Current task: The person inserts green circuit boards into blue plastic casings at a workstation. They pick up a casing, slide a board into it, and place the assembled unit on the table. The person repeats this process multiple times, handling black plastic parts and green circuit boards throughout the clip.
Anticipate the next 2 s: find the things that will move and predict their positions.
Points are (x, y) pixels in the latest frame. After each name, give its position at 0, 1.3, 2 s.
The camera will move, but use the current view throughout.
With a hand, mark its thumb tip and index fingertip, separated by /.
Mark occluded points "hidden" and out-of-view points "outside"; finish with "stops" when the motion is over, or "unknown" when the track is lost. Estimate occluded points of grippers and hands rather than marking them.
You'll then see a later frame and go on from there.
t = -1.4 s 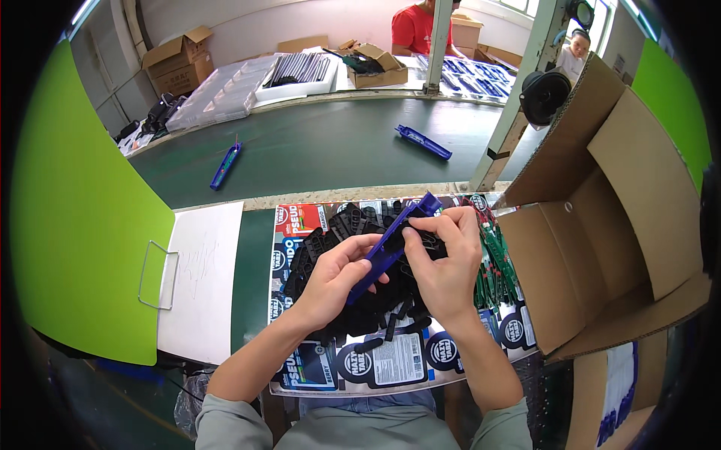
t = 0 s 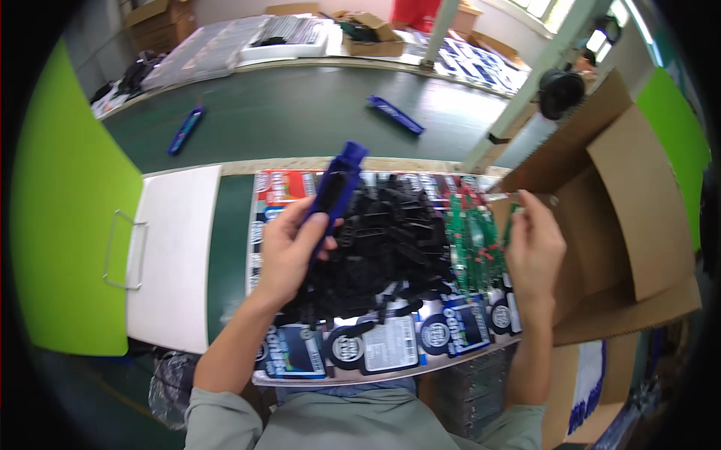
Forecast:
blue plastic casing: (332, 197) (353, 221) (355, 213)
green circuit board with red wire: (510, 224) (354, 225) (353, 213)
left hand: (321, 215)/(326, 198) (333, 221)/(352, 208) (343, 235)/(351, 215)
right hand: (518, 216)/(522, 197) (374, 213)/(375, 191) (363, 208)/(389, 169)

